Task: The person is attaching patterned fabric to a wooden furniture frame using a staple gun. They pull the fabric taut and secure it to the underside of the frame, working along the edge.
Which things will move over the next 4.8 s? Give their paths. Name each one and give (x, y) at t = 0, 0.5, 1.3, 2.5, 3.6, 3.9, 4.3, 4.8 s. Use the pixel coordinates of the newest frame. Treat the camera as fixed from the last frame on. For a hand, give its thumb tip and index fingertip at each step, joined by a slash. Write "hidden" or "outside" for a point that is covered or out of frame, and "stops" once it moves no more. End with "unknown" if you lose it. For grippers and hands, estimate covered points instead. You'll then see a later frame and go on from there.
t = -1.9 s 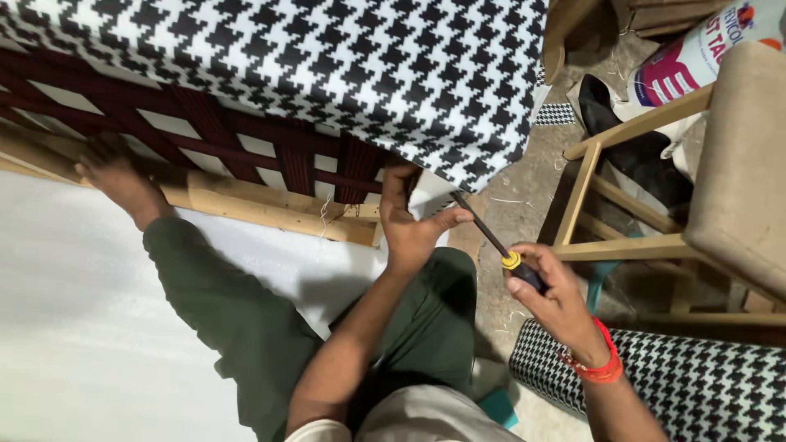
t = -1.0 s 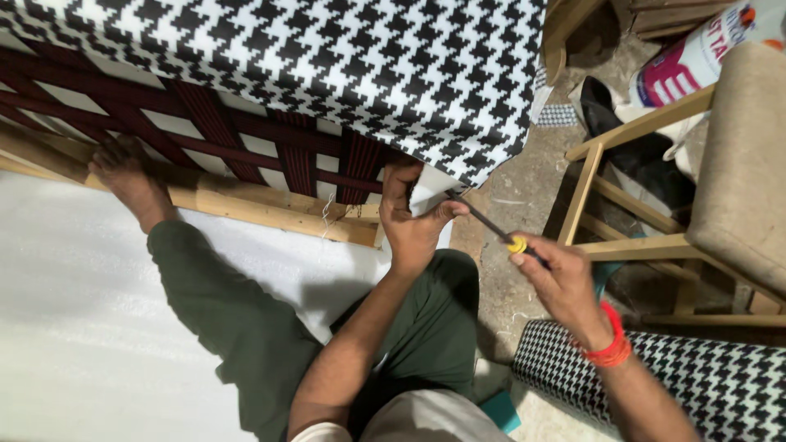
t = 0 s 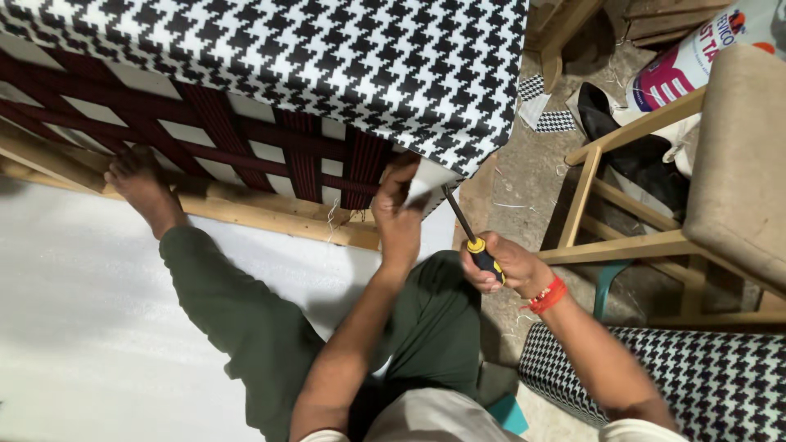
screwdriver with black and yellow handle: (474, 243) (472, 235) (482, 270) (397, 366) (438, 337) (412, 344) (430, 312) (447, 307)
left hand: (432, 195)/(421, 171) (422, 190)/(418, 173) (402, 199)/(384, 185) (418, 427)/(421, 420) (410, 409)/(416, 397) (379, 332)/(380, 335) (397, 340)/(400, 338) (393, 358)/(405, 364)
right hand: (486, 233)/(470, 263) (483, 236)/(461, 236) (495, 262)/(470, 287) (405, 399)/(399, 384) (441, 388)/(438, 360) (406, 375)/(392, 355) (411, 343)/(408, 327) (435, 344)/(432, 329)

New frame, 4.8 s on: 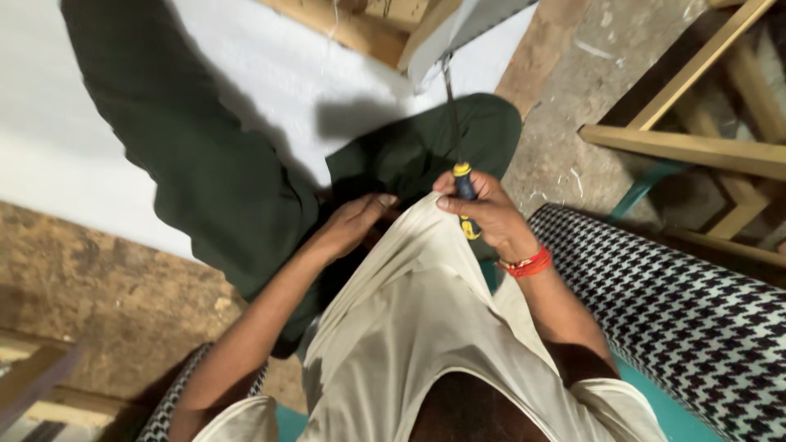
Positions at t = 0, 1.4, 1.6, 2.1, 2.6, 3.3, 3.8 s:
screwdriver with black and yellow handle: (461, 167) (500, 140) (546, 145) (533, 119) (575, 147) (552, 145) (538, 153)
left hand: (385, 204)/(396, 212) (366, 187)/(365, 173) (460, 76)/outside outside (572, 9)/(578, 0) (605, 56)/outside (556, 72)/outside
right hand: (434, 203)/(435, 186) (487, 176)/(504, 137) (536, 179)/(563, 131) (535, 165)/(552, 115) (551, 195)/(589, 146) (532, 193)/(566, 150) (525, 202)/(553, 157)

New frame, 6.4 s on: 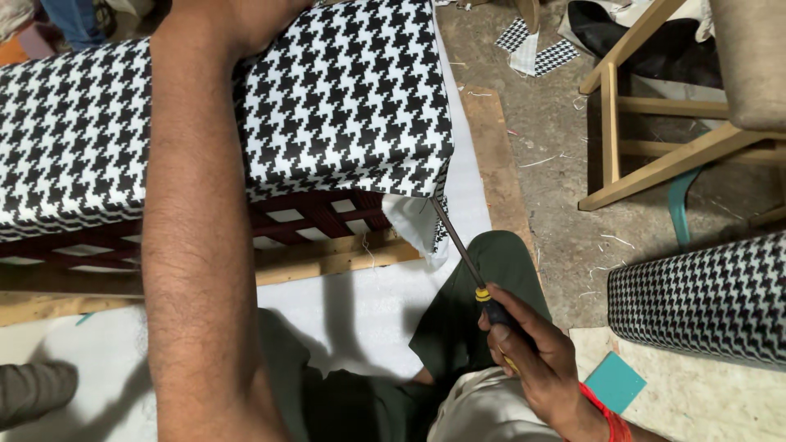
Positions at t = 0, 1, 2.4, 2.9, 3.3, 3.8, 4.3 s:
screwdriver with black and yellow handle: (481, 291) (485, 287) (491, 218) (488, 217) (491, 211) (494, 240) (494, 295)
right hand: (501, 334)/(494, 290) (500, 307)/(485, 283) (501, 231)/(500, 215) (496, 233)/(489, 221) (505, 203)/(485, 231) (504, 228)/(493, 268) (515, 301)/(487, 306)

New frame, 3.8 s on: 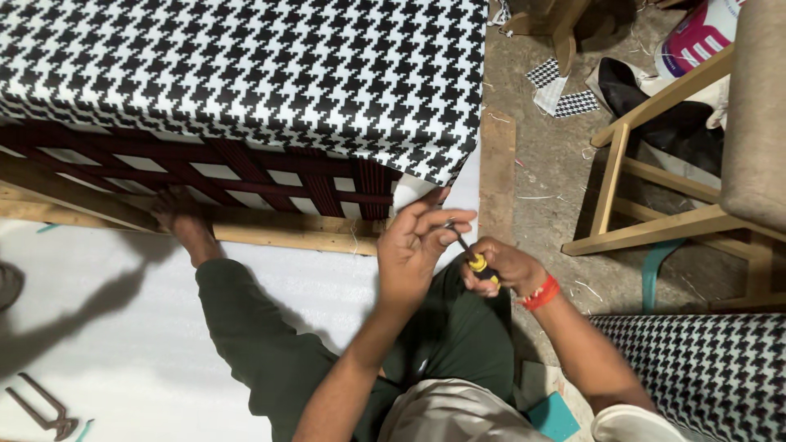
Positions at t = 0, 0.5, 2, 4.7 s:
screwdriver with black and yellow handle: (474, 259) (461, 310) (499, 295) (475, 301)
left hand: (439, 228)/(439, 199) (153, 236)/(145, 233) (454, 230)/(430, 188) unknown
right hand: (486, 250)/(466, 285) (479, 321)/(452, 319) (511, 332)/(511, 292) (488, 327)/(486, 298)

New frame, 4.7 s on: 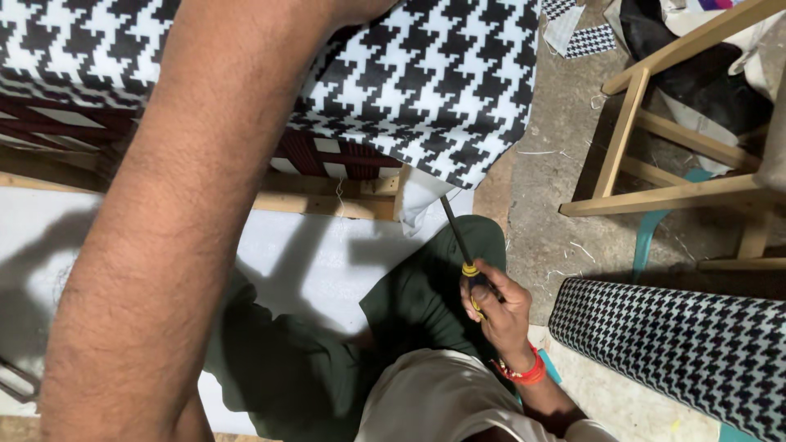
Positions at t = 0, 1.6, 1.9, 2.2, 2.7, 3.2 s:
screwdriver with black and yellow handle: (468, 265) (450, 258) (491, 225) (512, 205) (511, 215) (489, 230)
right hand: (480, 292)/(479, 263) (463, 260)/(427, 250) (490, 236)/(495, 221) (511, 215)/(503, 200) (524, 231)/(521, 210) (498, 237)/(495, 222)

